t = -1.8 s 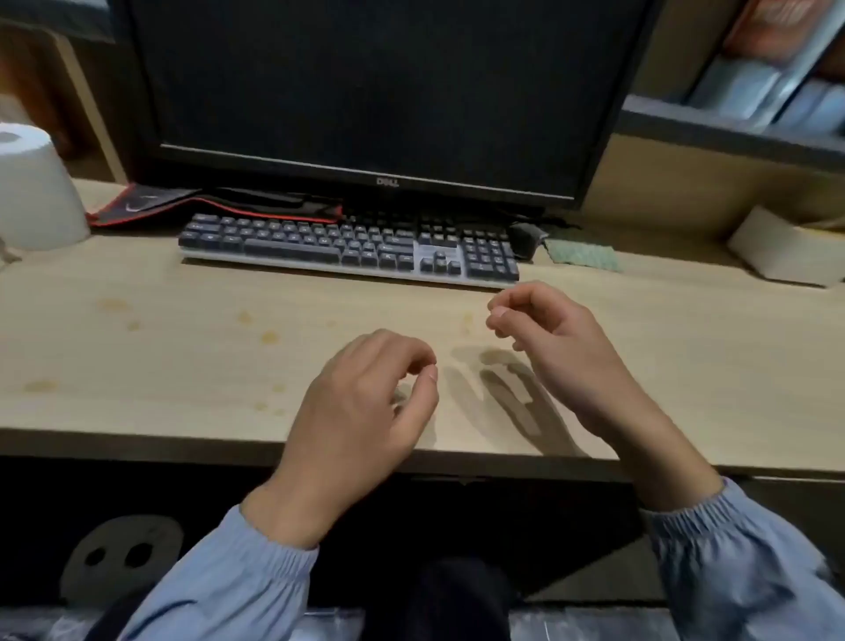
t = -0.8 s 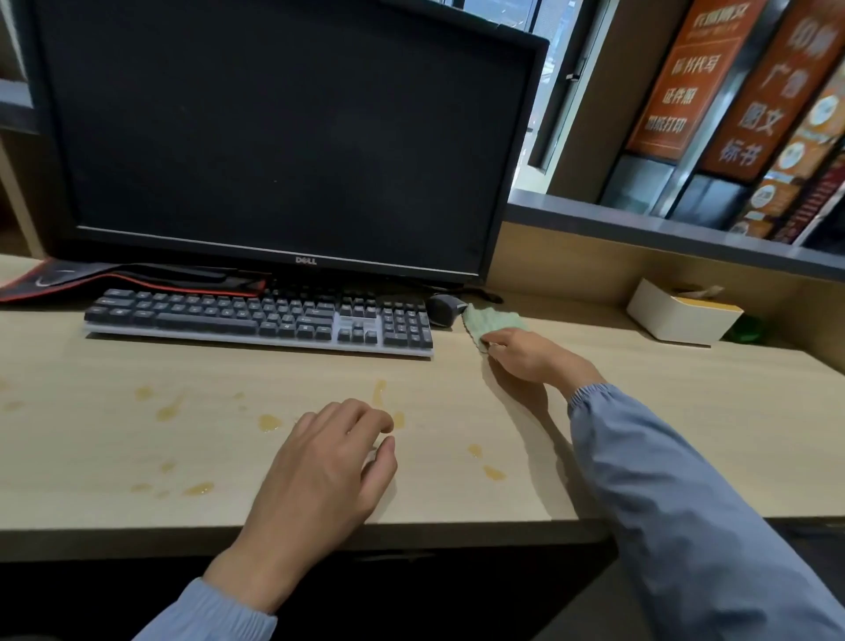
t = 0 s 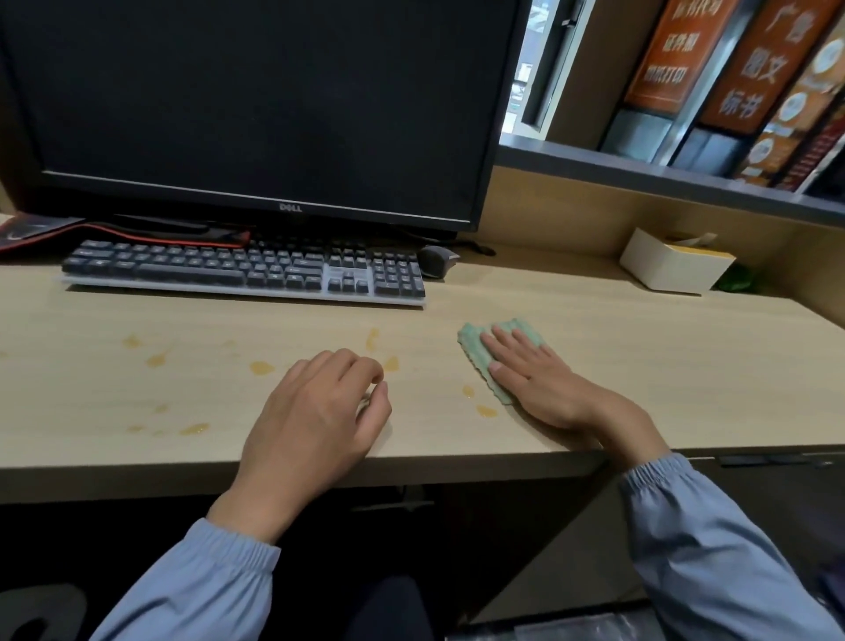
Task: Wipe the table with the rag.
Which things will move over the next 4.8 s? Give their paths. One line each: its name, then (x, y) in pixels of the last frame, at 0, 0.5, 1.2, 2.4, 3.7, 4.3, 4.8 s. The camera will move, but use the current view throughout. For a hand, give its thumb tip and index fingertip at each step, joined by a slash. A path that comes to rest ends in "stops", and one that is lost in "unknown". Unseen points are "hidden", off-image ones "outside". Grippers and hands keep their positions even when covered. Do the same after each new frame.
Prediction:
green cleaning rag: (508, 359) (495, 404) (444, 419) (352, 340) (273, 385) (204, 402) (190, 334)
left hand: (374, 387)/(369, 387) (373, 386)/(366, 385) (367, 377)/(356, 393) (317, 470)/(315, 436) (136, 482)/(126, 452) (127, 486)/(126, 450) (87, 489)/(79, 453)
right hand: (492, 362)/(483, 329) (465, 412)/(449, 369) (415, 438)/(393, 390) (326, 348)/(321, 315) (251, 388)/(246, 347) (197, 425)/(183, 374) (170, 339)/(175, 308)

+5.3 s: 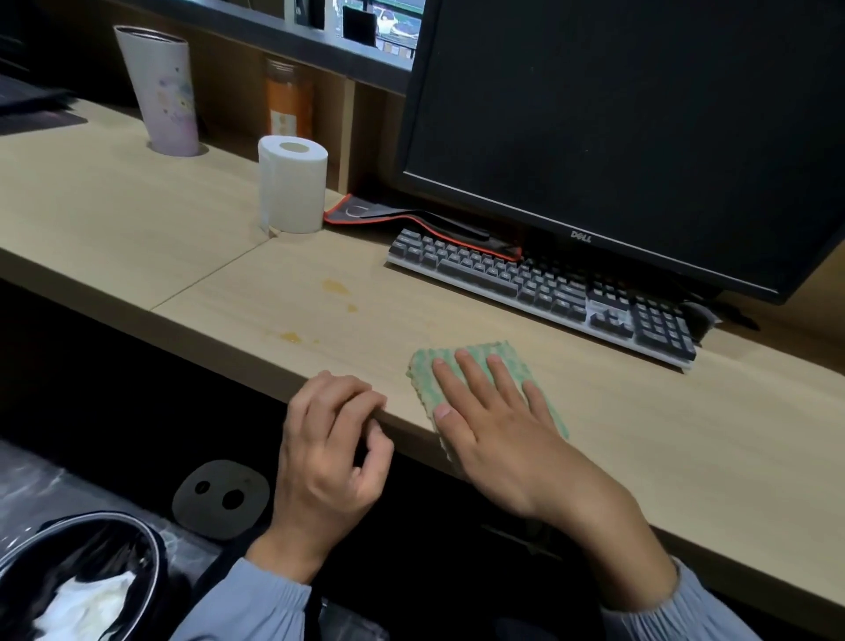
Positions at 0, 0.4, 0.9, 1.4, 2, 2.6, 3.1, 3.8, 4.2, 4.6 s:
green cleaning rag: (483, 398) (450, 314) (445, 405) (295, 338) (338, 339) (365, 300) (303, 268) (470, 325) (336, 278) (274, 262)
left hand: (362, 417)/(367, 397) (351, 417)/(366, 390) (332, 420)/(353, 397) (233, 398)/(242, 373) (239, 360)/(243, 339) (318, 365)/(321, 355) (317, 366)/(319, 349) (315, 365)/(316, 352) (271, 344)/(262, 338) (273, 349)/(262, 338)
right hand: (444, 403)/(437, 353) (415, 313)/(417, 286) (405, 432)/(391, 368) (253, 366)/(241, 315) (312, 368)/(290, 323) (350, 325)/(328, 287) (286, 292)/(267, 259) (459, 354)/(432, 313) (323, 307)/(299, 272) (257, 286)/(236, 253)

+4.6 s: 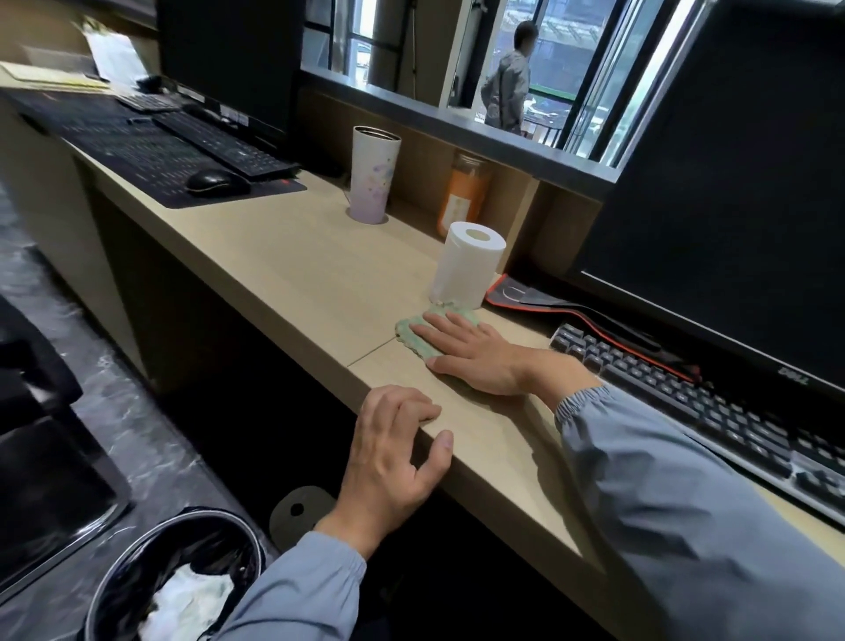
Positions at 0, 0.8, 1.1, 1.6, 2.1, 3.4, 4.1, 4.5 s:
green cleaning rag: (446, 338) (494, 405) (460, 357) (442, 359) (446, 354) (528, 477) (429, 401) (632, 557)
left hand: (443, 429)/(430, 414) (417, 426)/(411, 410) (397, 416)/(392, 403) (380, 412)/(379, 402) (386, 397)/(385, 390) (394, 435)/(400, 422) (349, 426)/(359, 411) (432, 437)/(443, 426)
right hand: (429, 359)/(413, 323) (473, 428)/(450, 384) (439, 370)/(436, 329) (406, 361)/(417, 325) (407, 341)/(432, 313) (474, 479)/(496, 410) (379, 409)/(405, 354) (590, 578)/(591, 498)

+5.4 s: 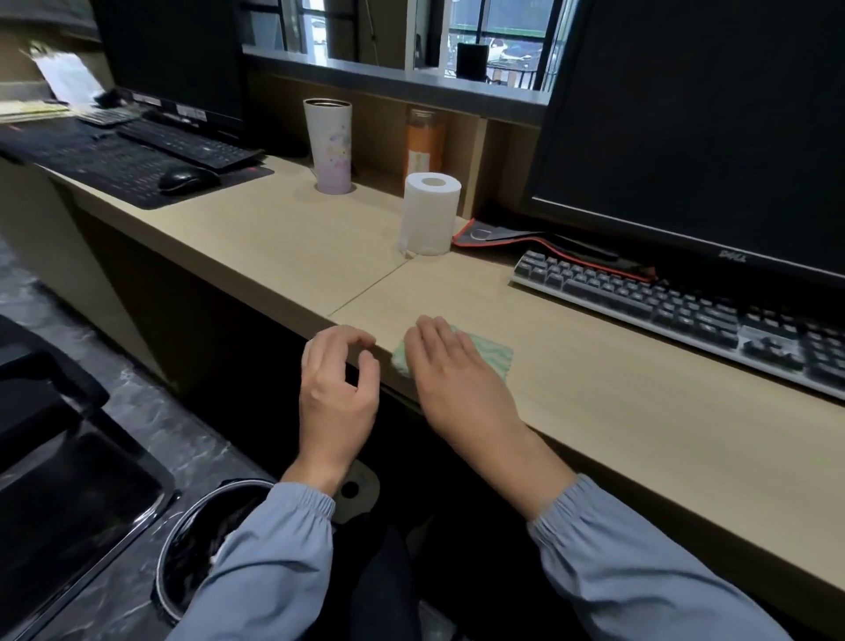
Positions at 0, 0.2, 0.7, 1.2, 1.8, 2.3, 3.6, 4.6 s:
green cleaning rag: (452, 359) (585, 425) (525, 391) (802, 528) (703, 484) outside outside outside
left hand: (363, 356)/(371, 347) (413, 360)/(419, 353) (451, 359)/(455, 352) (582, 397)/(585, 389) (626, 420)/(619, 422) (815, 513)/(791, 505) (673, 431)/(649, 427) (621, 403)/(609, 410)
right hand: (432, 365)/(418, 319) (582, 444)/(550, 383) (488, 403)/(491, 346) (771, 597)/(751, 477) (670, 534)/(664, 433) outside outside (787, 469)/(801, 421)

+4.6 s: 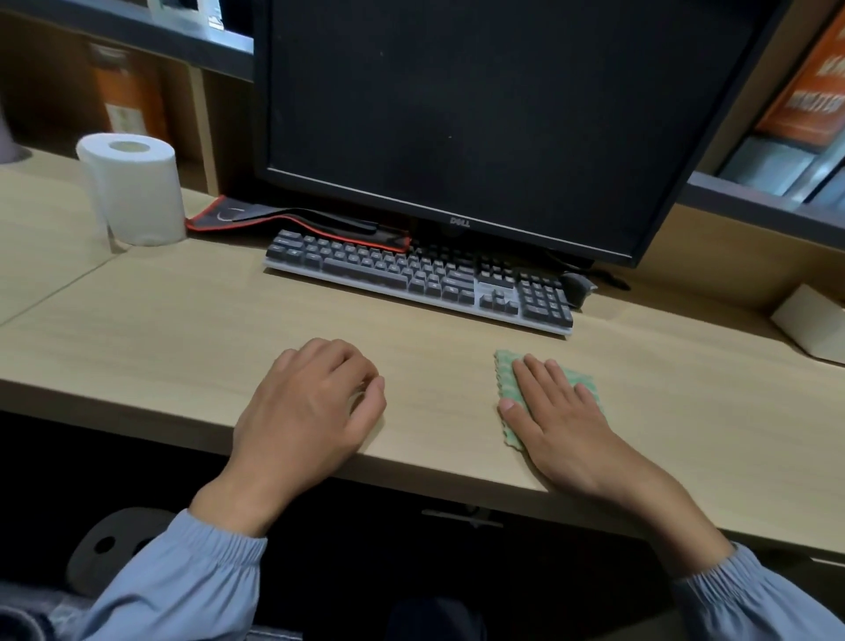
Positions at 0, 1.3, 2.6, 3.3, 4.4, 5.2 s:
green cleaning rag: (549, 402) (179, 295) (613, 383) (618, 359) (643, 341) (725, 476)
left hand: (370, 383)/(365, 391) (73, 359)/(74, 375) (551, 430)/(531, 415) (556, 435)/(536, 422) (562, 440)/(546, 422) (568, 435)/(548, 419)
right hand: (506, 400)/(516, 356) (104, 284)/(162, 255) (573, 370)/(581, 343) (585, 352)/(582, 325) (615, 330)/(612, 311) (694, 476)/(671, 423)

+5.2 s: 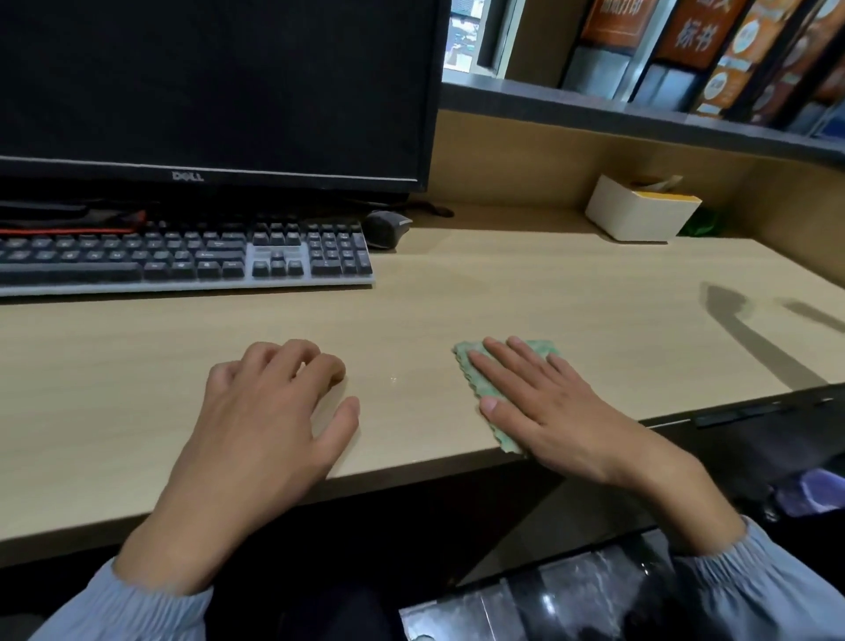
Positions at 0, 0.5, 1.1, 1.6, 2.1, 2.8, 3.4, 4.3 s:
green cleaning rag: (518, 390) (468, 276) (447, 241) (478, 314) (520, 382) (445, 237) (471, 303) (362, 431)
left hand: (347, 403)/(337, 389) (362, 395)/(349, 379) (357, 387)/(343, 369) (356, 390)/(342, 371) (358, 391)/(347, 377) (360, 381)/(349, 359) (356, 383)/(346, 366) (236, 408)/(232, 406)
right hand: (488, 400)/(470, 350) (434, 275)/(433, 252) (417, 240)/(423, 225) (448, 316)/(439, 284) (489, 388)/(474, 340) (419, 233)/(427, 223) (446, 304)/(437, 274) (292, 449)/(303, 394)

